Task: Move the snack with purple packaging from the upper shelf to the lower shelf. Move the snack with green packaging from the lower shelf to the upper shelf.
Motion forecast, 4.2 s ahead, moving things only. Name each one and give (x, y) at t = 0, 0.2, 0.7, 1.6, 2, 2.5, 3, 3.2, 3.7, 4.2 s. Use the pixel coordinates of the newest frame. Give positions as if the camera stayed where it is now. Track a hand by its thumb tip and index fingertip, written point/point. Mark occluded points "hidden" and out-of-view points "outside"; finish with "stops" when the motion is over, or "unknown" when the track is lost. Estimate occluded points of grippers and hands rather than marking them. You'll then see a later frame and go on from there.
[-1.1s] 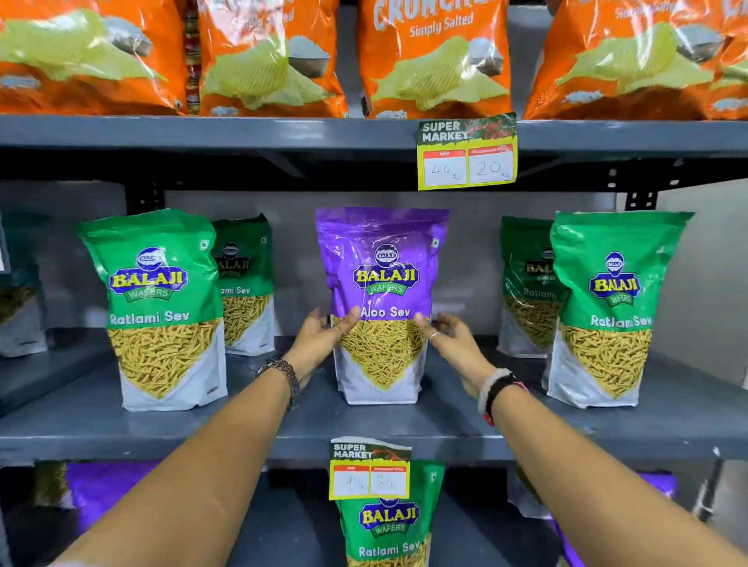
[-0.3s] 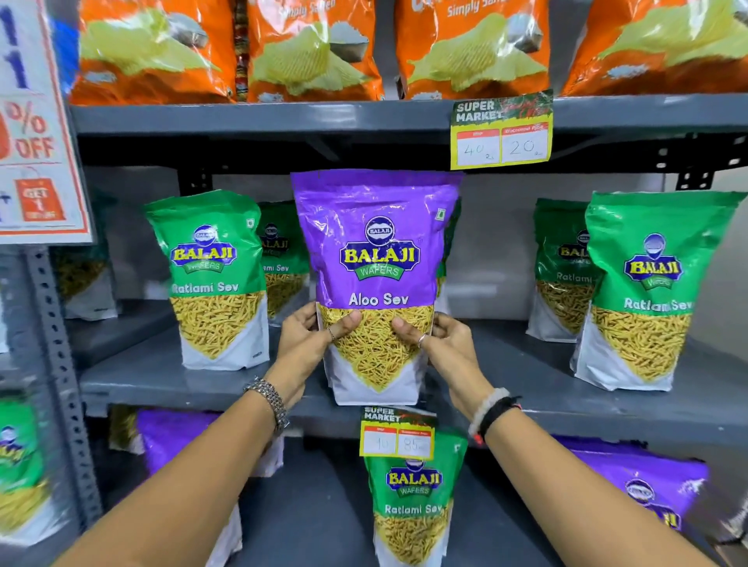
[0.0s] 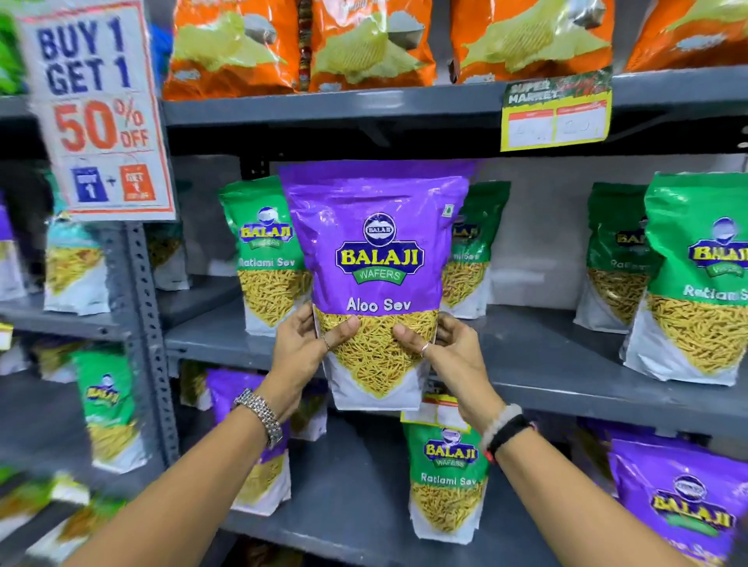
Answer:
purple Aloo Sev snack pouch: (376, 290) (346, 336) (335, 471) (346, 446) stops
green Ratlami Sev snack pouch: (449, 471) (449, 471) (449, 471) (449, 471) (449, 471) (448, 471) (476, 490) (512, 527) (608, 487) (549, 288)
left hand: (361, 328)/(347, 300) (331, 391)/(318, 356) (323, 503)/(309, 474) (327, 480)/(320, 451) (343, 527)/(345, 516) (437, 502)/(425, 475) (466, 530)/(453, 504) outside/(486, 543) (595, 562)/(561, 514) (536, 343)/(513, 327)
right hand: (394, 331)/(406, 318) (366, 387)/(378, 365) (342, 511)/(360, 484) (357, 488)/(371, 466) (426, 542)/(428, 529) (456, 507)/(471, 483) (482, 536)/(496, 513) outside/(538, 563) outside/(648, 538) (571, 352)/(577, 336)

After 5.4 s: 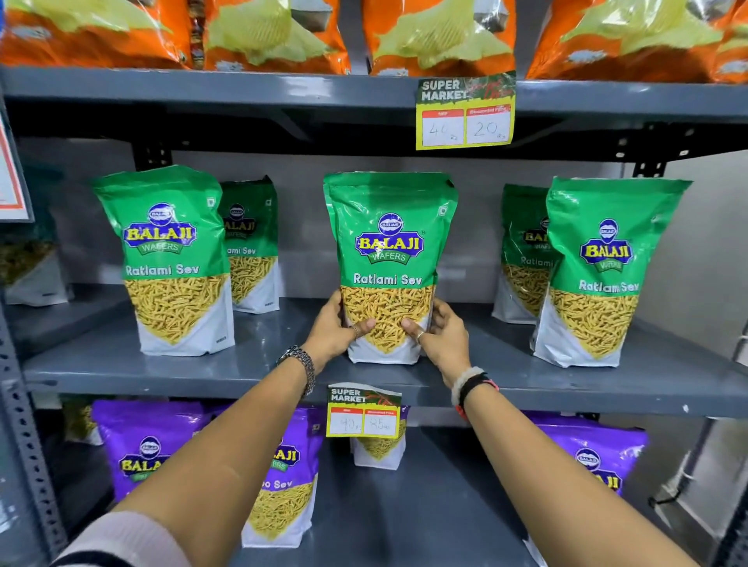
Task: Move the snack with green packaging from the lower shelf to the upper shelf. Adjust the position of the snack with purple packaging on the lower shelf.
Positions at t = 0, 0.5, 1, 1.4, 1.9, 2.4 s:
purple Aloo Sev snack pouch: (280, 477) (280, 477) (280, 477) (280, 477) (298, 470) (372, 474)
green Ratlami Sev snack pouch: (388, 269) (389, 303) stops
left hand: (376, 325)/(359, 296) (343, 333)/(330, 306) (299, 459)/(295, 448) (262, 513)/(243, 496) (281, 527)/(270, 495) (361, 520)/(340, 495)
right hand: (400, 323)/(418, 302) (427, 336)/(436, 320) (404, 468)/(402, 468) (318, 506)/(334, 479) (320, 511)/(330, 490) (393, 516)/(400, 494)

